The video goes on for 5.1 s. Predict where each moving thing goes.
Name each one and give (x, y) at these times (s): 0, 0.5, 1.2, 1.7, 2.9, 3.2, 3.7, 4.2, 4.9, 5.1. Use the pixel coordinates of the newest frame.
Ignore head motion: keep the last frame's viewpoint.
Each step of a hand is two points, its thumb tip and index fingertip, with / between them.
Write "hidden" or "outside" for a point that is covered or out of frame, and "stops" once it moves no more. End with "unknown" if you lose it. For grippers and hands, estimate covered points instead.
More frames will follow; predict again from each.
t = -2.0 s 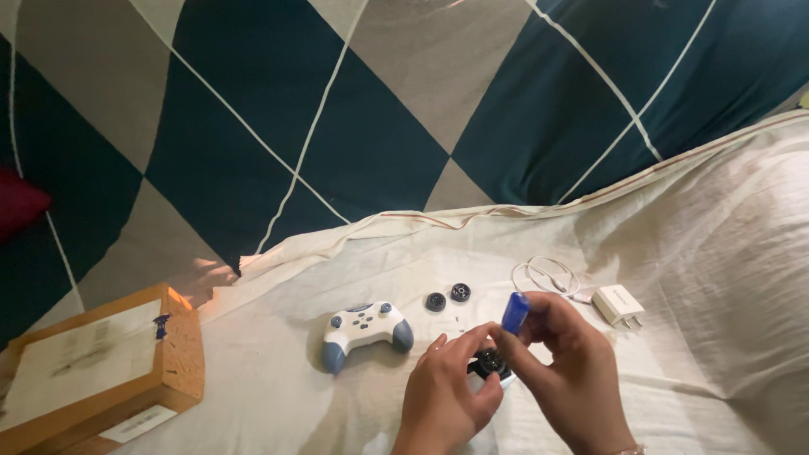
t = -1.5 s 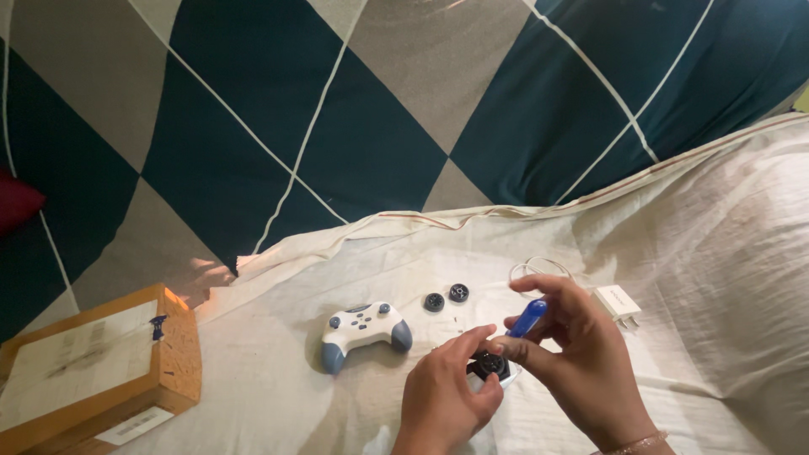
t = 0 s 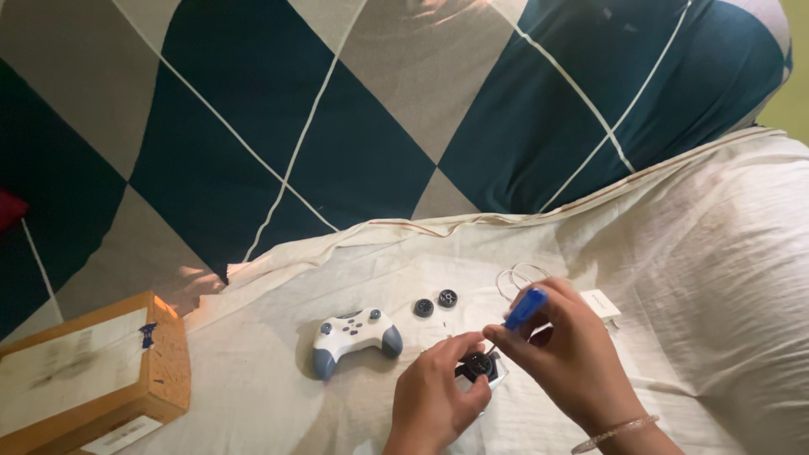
blue-handled screwdriver: (514, 318) (492, 317) (511, 319) (504, 338) (502, 356) (503, 360) (503, 352) (504, 356) (505, 362) (513, 357)
silver and black toy car: (482, 378) (482, 390) stops
left hand: (484, 379)/(480, 336) (488, 355)/(483, 346) (493, 380)/(484, 352) (492, 381)/(487, 353) (493, 383)/(483, 362) (494, 384)/(485, 357) stops
right hand: (491, 331)/(514, 320) (493, 328)/(485, 293) (487, 326)/(522, 304) (504, 342)/(510, 333) (515, 363)/(535, 349) (508, 362)/(521, 343) (512, 353)/(513, 344) (510, 362)/(498, 348) (514, 360)/(524, 342) (524, 365)/(502, 348)

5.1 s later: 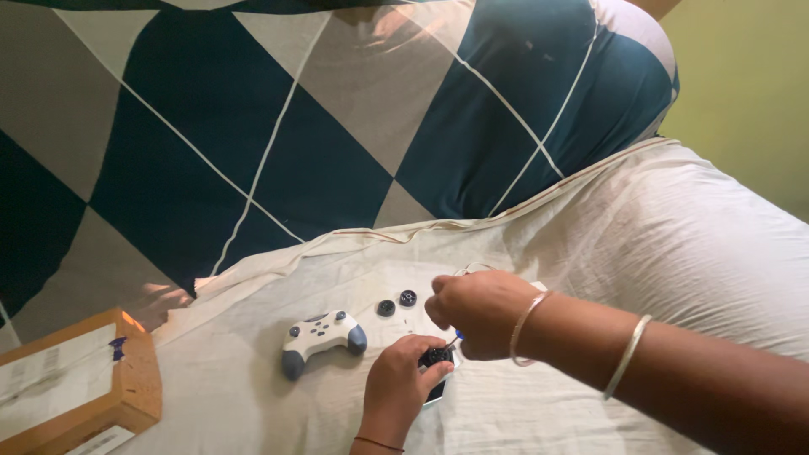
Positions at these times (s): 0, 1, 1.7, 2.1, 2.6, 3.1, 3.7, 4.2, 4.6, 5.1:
blue-handled screwdriver: (459, 336) hidden (458, 343) (456, 343) (454, 345) (453, 345) (452, 346) (487, 335) (476, 342) (531, 334)
silver and black toy car: (439, 377) (437, 378) (438, 378) (437, 378) (438, 378) (438, 381) (436, 381) (438, 363) (432, 350) (437, 352)
left hand: (451, 368)/(441, 348) (451, 368)/(442, 347) (451, 368)/(441, 348) (449, 369)/(438, 350) (450, 370)/(439, 350) (451, 372)/(436, 354) (449, 372)/(440, 350) (444, 366)/(433, 337) (439, 350)/(420, 322) (443, 355)/(426, 326)
right hand: (468, 341)/(450, 329) (471, 343)/(455, 342) (467, 340)/(470, 332) (475, 343)/(465, 340) (473, 342)/(477, 334) (485, 346)/(461, 340) (455, 340)/(462, 324) (498, 330)/(483, 324) (507, 367)/(475, 328) (515, 332)/(513, 333)

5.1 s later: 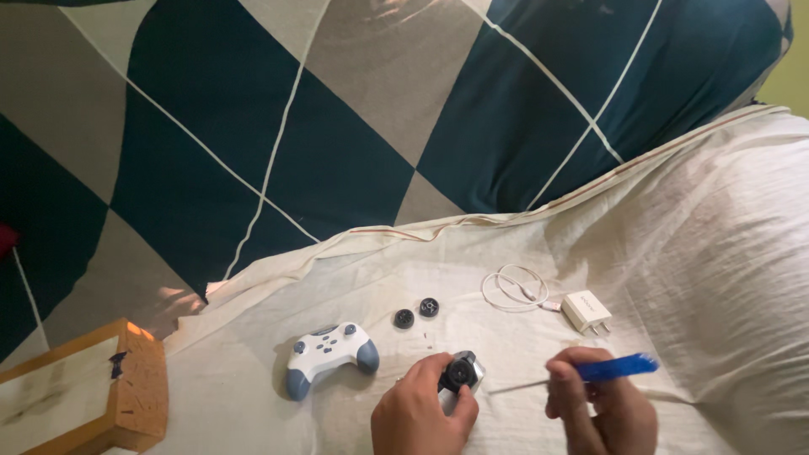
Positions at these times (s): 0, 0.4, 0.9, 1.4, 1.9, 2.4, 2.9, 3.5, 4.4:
blue-handled screwdriver: (579, 374) (530, 391) (526, 388) (515, 374) (497, 376) (459, 341) (431, 369) (438, 378) (480, 362)
left hand: (466, 390)/(447, 352) (467, 396)/(446, 361) (466, 394)/(446, 361) (466, 396)/(446, 361) (470, 371)/(460, 342) (472, 377)/(439, 325) (469, 379)/(442, 332) stops
right hand: (557, 370)/(555, 369) (508, 387)/(516, 379) (504, 383)/(514, 378) (499, 381)/(504, 366) (474, 368)/(488, 356) (461, 339)/(474, 320) (461, 346)/(462, 340) (459, 345)/(458, 330) (499, 364)/(488, 340)

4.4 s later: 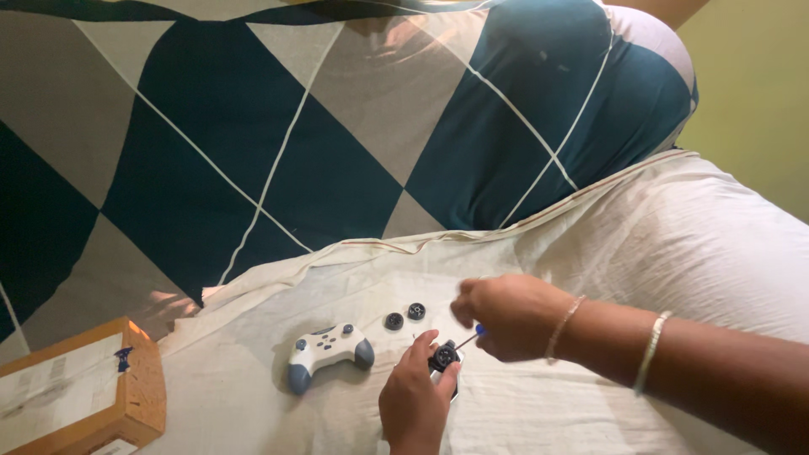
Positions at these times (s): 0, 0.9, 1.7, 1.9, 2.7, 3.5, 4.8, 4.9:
blue-handled screwdriver: (479, 331) (478, 337) (484, 336) (469, 324) (440, 290) stops
black toy wheel: (416, 311) (416, 311) (416, 311) (416, 311) (427, 301) (416, 345) (425, 348) (426, 348)
left hand: (457, 366)/(433, 329) (457, 367)/(440, 343) (452, 403)/(424, 354) (438, 421)/(407, 381) (435, 392)/(420, 357) (430, 383)/(415, 354) (429, 385)/(423, 346) (427, 384)/(422, 348)
right hand: (486, 347)/(476, 329) (478, 337)/(476, 333) (485, 356)/(486, 347) (478, 345)/(478, 341) (426, 311)/(424, 306) (428, 348)/(406, 334) (433, 375)/(427, 341) (435, 380)/(423, 340)

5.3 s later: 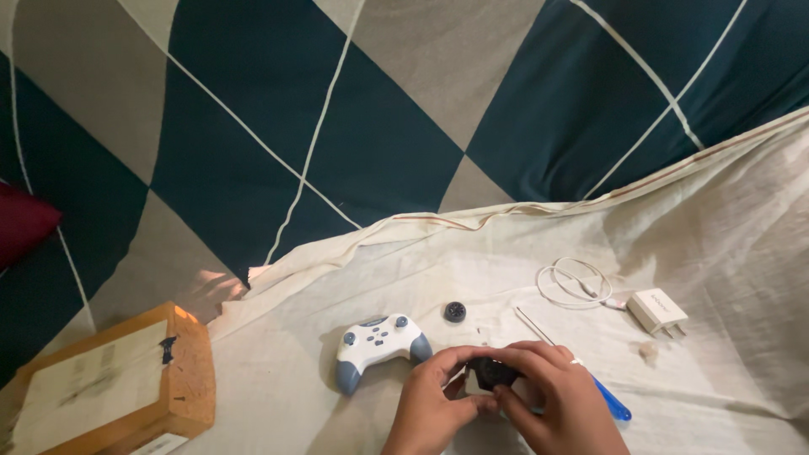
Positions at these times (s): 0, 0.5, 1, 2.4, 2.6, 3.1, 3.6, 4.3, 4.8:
silver and black toy car: (502, 394) (509, 397) (528, 383) (493, 383) (495, 385) (495, 386) (495, 388) (480, 388) (453, 398)
black toy wheel: (496, 372) (502, 377) (523, 338) (519, 344) (519, 346) (515, 350) (511, 350) (488, 347) (457, 361)
left hand: (495, 405)/(488, 357) (504, 417)/(493, 366) (518, 399)/(492, 350) (482, 357)/(458, 324) (483, 359)/(459, 327) (483, 358)/(460, 326) (480, 362)/(459, 329) (447, 345)/(452, 327) (451, 346)/(429, 337)
right hand: (504, 398)/(489, 351) (502, 400)/(498, 364) (544, 345)/(526, 334) (536, 358)/(524, 339) (533, 362)/(526, 340) (532, 366)/(525, 344) (528, 370)/(515, 348) (505, 382)/(502, 360) (471, 411)/(469, 376)

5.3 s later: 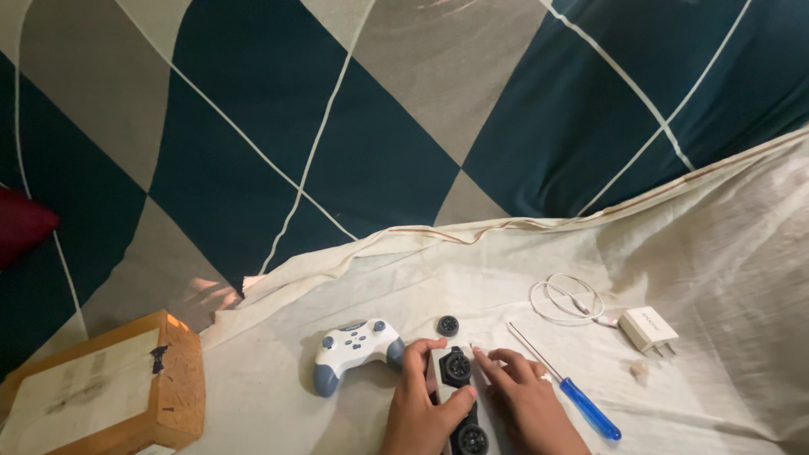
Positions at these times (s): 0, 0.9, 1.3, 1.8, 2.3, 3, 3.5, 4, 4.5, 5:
blue-handled screwdriver: (566, 384) (566, 384) (566, 384) (566, 384) (566, 384) (566, 384) (566, 384) (569, 388) (566, 378) (615, 328)
silver and black toy car: (458, 403) (491, 401) (493, 394) (495, 391) (494, 392) (490, 393) (491, 393) (489, 394) (494, 394) (497, 393)
black toy wheel: (456, 367) (511, 389) (515, 388) stops
left hand: (470, 392)/(441, 345) (517, 419)/(489, 351) (513, 412)/(491, 347) (519, 412)/(492, 348) (518, 413)/(493, 350) (514, 409)/(490, 371) (513, 409)/(489, 374) (513, 406)/(493, 374) (512, 409)/(505, 384) (516, 413)/(497, 364)
right hand: (501, 396)/(474, 349) (534, 369)/(531, 361) (529, 382)/(526, 348) (535, 385)/(526, 343) (534, 388)/(525, 353) (538, 392)/(523, 373) (538, 399)/(516, 379) (585, 402)/(559, 397) (579, 402)/(557, 370) (648, 323)/(631, 313)

